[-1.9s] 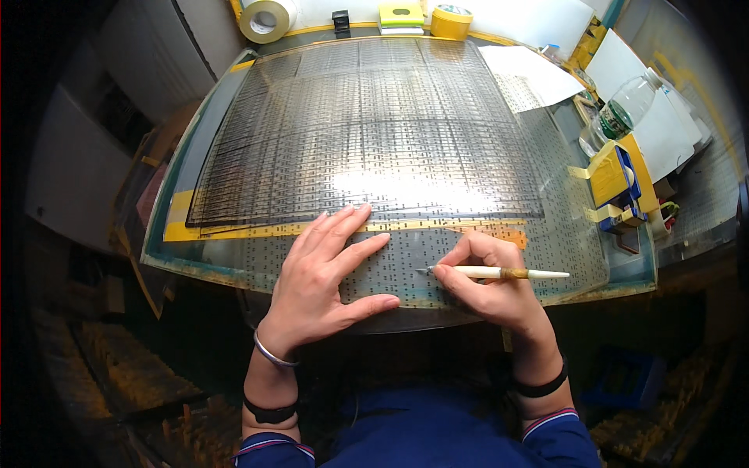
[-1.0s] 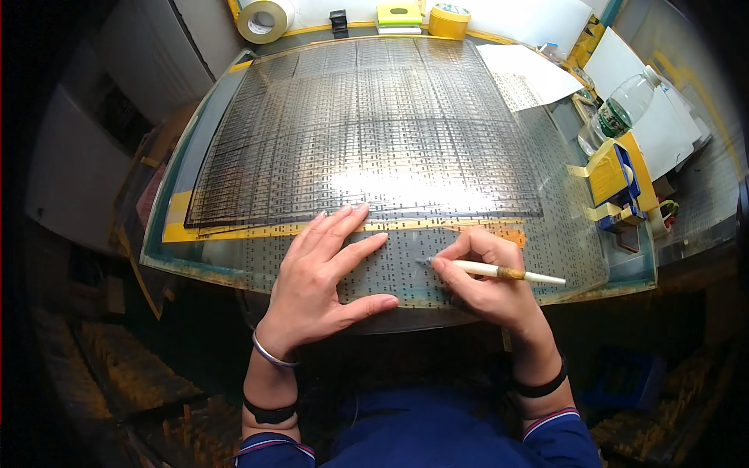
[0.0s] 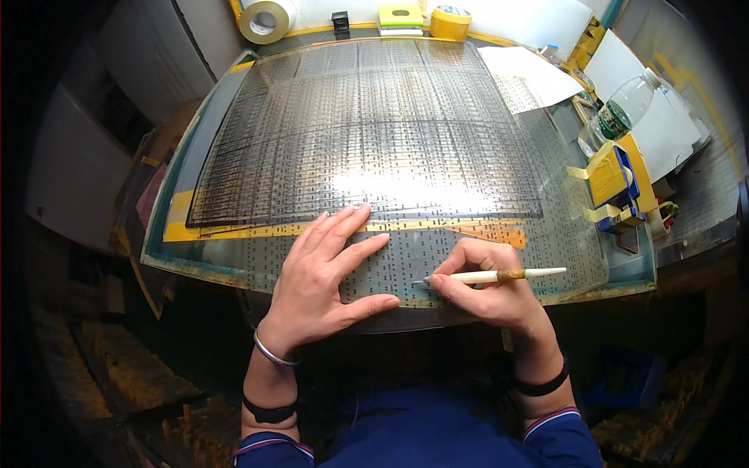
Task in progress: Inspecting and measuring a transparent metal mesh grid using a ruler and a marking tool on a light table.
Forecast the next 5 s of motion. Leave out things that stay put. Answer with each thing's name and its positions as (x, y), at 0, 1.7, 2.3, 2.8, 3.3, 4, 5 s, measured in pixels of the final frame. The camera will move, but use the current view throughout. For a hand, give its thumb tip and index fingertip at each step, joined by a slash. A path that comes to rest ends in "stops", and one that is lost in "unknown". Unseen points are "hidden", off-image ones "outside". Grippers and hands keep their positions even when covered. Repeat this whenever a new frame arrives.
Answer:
right hand: (434, 275)/(442, 276) (438, 258)/(445, 261) (435, 266)/(441, 265) (435, 261)/(444, 263) (438, 266)/(445, 268) (440, 262)/(447, 263) (435, 260)/(442, 263)

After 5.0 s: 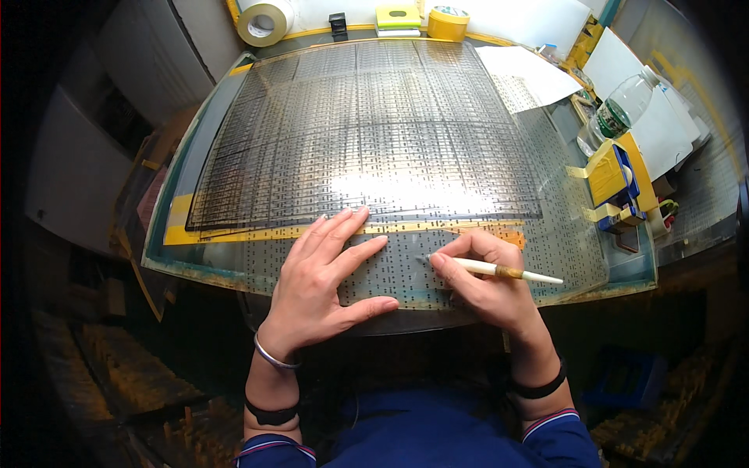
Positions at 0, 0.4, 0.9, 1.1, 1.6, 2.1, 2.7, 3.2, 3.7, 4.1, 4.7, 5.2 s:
white pen-shaped craft knife: (489, 269) (490, 268) (490, 267) (493, 272) (492, 266) (488, 269) (490, 277) (493, 269) (499, 265) (493, 272) (471, 280) (517, 278)
right hand: (433, 261)/(441, 264) (435, 260)/(443, 262) (438, 255)/(446, 260) (437, 264)/(444, 266) (436, 257)/(444, 261) (435, 257)/(442, 257) (433, 274)/(441, 275) (436, 262)/(443, 265) (441, 253)/(447, 256) (437, 261)/(445, 265) (432, 257)/(432, 250) (462, 263)/(456, 285)

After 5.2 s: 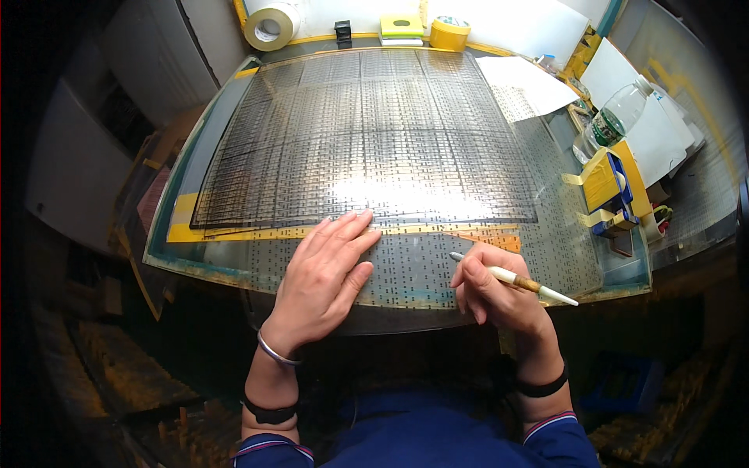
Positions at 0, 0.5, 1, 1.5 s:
white pen-shaped craft knife: (513, 278) (514, 286) (506, 299) (475, 320)
left hand: (368, 266)/(375, 231) (384, 288)/(379, 238) (392, 320)/(383, 249) (399, 324)/(384, 241)
right hand: (461, 264)/(454, 286) (470, 271)/(454, 295) (463, 305)/(431, 307) (430, 331)/(425, 316)

